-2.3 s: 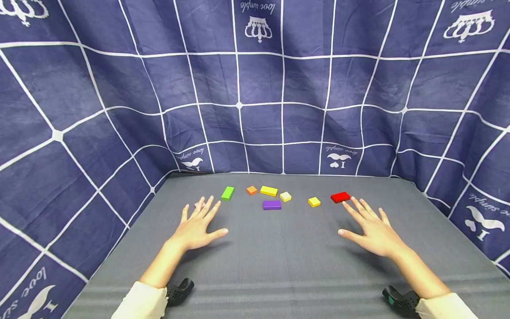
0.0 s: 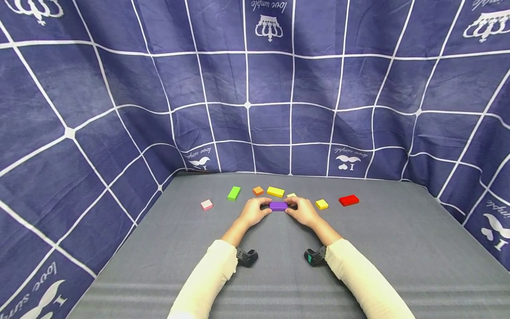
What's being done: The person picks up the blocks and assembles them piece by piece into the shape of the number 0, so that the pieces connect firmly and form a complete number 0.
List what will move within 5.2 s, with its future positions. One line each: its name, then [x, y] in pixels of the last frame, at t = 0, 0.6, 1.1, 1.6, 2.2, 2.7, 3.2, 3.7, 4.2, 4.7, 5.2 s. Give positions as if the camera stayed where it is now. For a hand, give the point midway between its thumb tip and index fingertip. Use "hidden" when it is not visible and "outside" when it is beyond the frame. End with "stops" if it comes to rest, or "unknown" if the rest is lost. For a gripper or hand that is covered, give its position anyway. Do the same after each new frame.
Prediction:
purple rectangular block: [278, 206] [278, 208] [278, 215] [280, 222] [280, 232] [280, 238] stops
left hand: [269, 208] [269, 209] [268, 217] [269, 225] [270, 235] [270, 241] [270, 243] [269, 243] [263, 232] [231, 212] [205, 203]
right hand: [283, 208] [283, 211] [285, 219] [286, 226] [287, 236] [287, 242] stops

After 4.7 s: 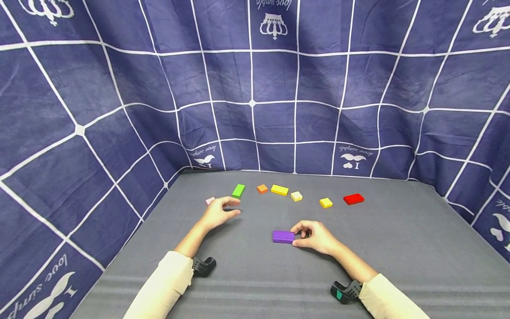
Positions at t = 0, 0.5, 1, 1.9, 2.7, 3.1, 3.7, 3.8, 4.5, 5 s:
pink square block: [210, 200] [210, 200] [211, 202] [218, 199] [233, 204] [246, 208] [257, 219] [260, 221] [265, 227] [266, 228]
left hand: [235, 209] [210, 200] [205, 203] [213, 201] [230, 207] [243, 211] [254, 223] [257, 225] [263, 232] [264, 234]

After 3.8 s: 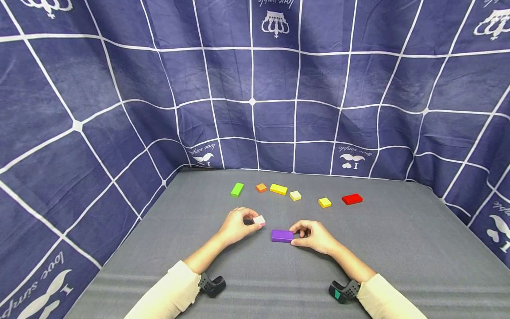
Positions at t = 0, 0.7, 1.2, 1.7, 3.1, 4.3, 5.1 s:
pink square block: [259, 221] [264, 226] stops
left hand: [256, 224] [262, 231] [263, 233] [263, 231] [270, 233] stops
right hand: [289, 241] [289, 241] [289, 241] [289, 240] [289, 240] [326, 218] [350, 199]

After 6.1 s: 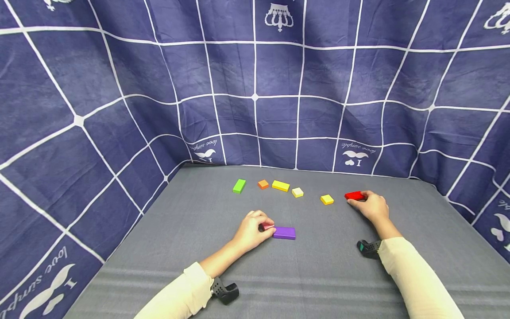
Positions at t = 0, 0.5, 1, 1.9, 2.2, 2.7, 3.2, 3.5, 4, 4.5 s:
red rectangular block: [355, 196] [355, 196] [353, 194] [341, 195] [331, 197] [317, 206] [307, 212] [305, 215] [303, 218] [302, 210]
right hand: [357, 198] [357, 198] [355, 197] [344, 198] [334, 200] [318, 209] [309, 216] [306, 218] [303, 220] [303, 213]

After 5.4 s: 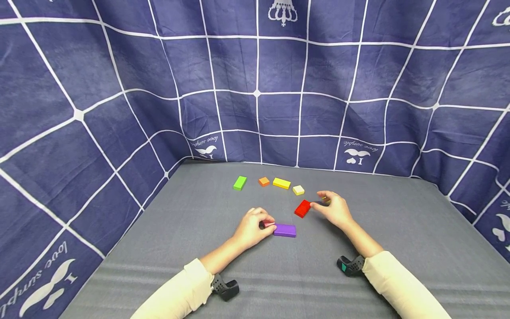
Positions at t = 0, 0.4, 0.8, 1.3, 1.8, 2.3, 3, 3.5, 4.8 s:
yellow square block: [328, 197] [328, 197] [328, 197] [328, 197] [326, 196] [319, 198] [306, 215] [303, 222] [302, 226]
right hand: [314, 201] [327, 196] [329, 198] [328, 199] [327, 198] [319, 200] [306, 217] [302, 226] [300, 230]

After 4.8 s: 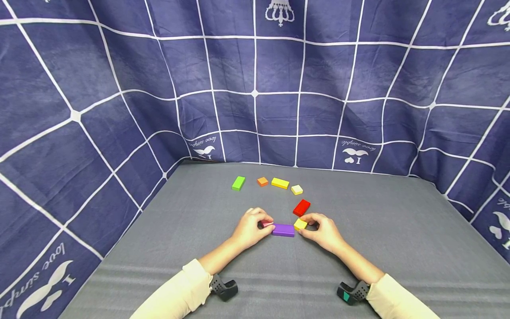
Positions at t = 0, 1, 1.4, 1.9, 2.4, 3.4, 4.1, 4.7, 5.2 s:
green rectangular block: [238, 183] [238, 183] [238, 183] [238, 183] [238, 183] [239, 183] [241, 184] [247, 191] [252, 197]
left hand: [271, 228] [271, 228] [271, 228] [271, 227] [267, 220] [235, 184] [238, 185] [243, 193] [249, 199]

